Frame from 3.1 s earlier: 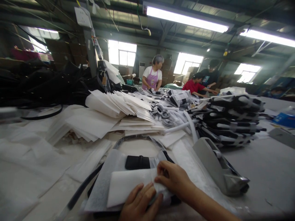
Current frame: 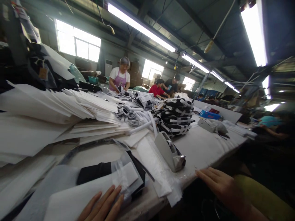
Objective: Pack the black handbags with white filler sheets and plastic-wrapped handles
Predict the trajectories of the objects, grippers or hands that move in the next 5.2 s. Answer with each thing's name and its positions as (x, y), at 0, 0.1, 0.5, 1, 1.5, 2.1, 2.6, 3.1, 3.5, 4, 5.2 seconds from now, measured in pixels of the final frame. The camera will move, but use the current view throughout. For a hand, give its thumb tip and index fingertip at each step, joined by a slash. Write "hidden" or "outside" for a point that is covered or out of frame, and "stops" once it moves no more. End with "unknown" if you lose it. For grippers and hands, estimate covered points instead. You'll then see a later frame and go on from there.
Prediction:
black handbag wrapped in white sheets: (90, 187) (90, 187) (90, 187) (90, 187) (90, 187) (90, 187) (95, 190) (87, 191) (92, 188) (99, 186) (96, 176)
piece of clear tape: (191, 175) (186, 180) (148, 192) (117, 180) (119, 180) hidden hidden hidden hidden hidden hidden
right hand: (208, 177)/(196, 175) (205, 182)/(192, 180) (150, 204)/(157, 200) (120, 190)/(126, 180) (115, 184)/(120, 173) (117, 156)/(116, 148) (114, 183)/(110, 162) (116, 193)/(109, 179) (127, 188)/(113, 181) outside (151, 170)/(150, 171)

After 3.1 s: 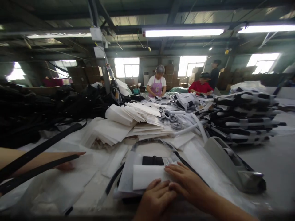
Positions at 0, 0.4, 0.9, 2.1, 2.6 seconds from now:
black handbag wrapped in white sheets: (151, 172) (154, 171) (157, 173) (154, 165) (152, 161)
clear plastic strip: hidden hidden hidden (202, 173) (184, 185)
left hand: (174, 205)/(177, 198) (145, 189)/(155, 180) (138, 204)/(155, 182) (138, 187)/(148, 168) (137, 182)/(144, 162)
right hand: (171, 183)/(163, 170) (179, 185)/(166, 173) (164, 211)/(165, 207) (204, 177)/(202, 177) (182, 201)/(177, 200)

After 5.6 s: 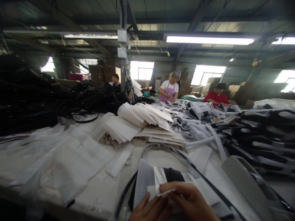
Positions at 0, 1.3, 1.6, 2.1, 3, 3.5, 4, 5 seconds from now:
clear plastic strip: (160, 182) (164, 215) (162, 195) (160, 196) (158, 199) (160, 198) (161, 195) (161, 190)
right hand: (167, 193)/(162, 196) outside outside/(166, 220) outside/(164, 217) outside outside outside (167, 200)/(167, 205)

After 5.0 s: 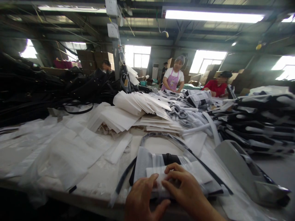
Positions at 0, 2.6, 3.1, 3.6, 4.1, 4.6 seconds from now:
piece of clear tape: hidden hidden (285, 206) outside outside (163, 192)
right hand: (165, 181)/(165, 185) outside (290, 207)/(284, 208) outside outside (165, 197)/(172, 191)

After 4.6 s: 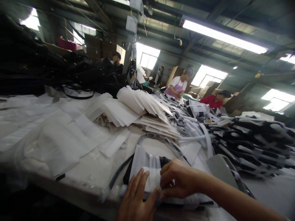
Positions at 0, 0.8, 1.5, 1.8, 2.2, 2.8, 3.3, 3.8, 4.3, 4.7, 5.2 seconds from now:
piece of clear tape: (159, 195) (158, 191) (159, 191) (156, 178) hidden hidden hidden hidden hidden hidden hidden
left hand: (154, 201)/(158, 189) (148, 195)/(154, 184) (146, 199)/(161, 196) (144, 199)/(151, 187) (145, 198)/(151, 186) (147, 200)/(160, 195) (141, 200)/(159, 195) (142, 199)/(158, 197) (142, 196)/(156, 193) (138, 195)/(151, 190) (139, 193)/(154, 192)
right hand: (162, 201)/(168, 195) (159, 194)/(157, 184) (157, 195)/(160, 181) (157, 171)/(160, 166) (171, 207)/(167, 200) (156, 197)/(159, 192) (155, 191)/(158, 186) (154, 192)/(157, 182) (154, 186)/(157, 176) (153, 181)/(156, 170) (154, 174)/(151, 156)

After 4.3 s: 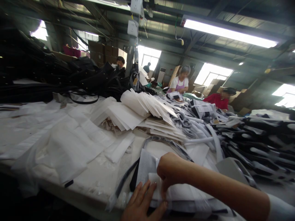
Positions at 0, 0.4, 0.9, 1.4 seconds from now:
left hand: (149, 204)/(165, 201) (146, 202)/(159, 197) (146, 200)/(162, 199) (144, 201)/(165, 201)
right hand: (162, 193)/(164, 182) (161, 188)/(163, 176) (161, 181)/(157, 161) (161, 185)/(157, 163)

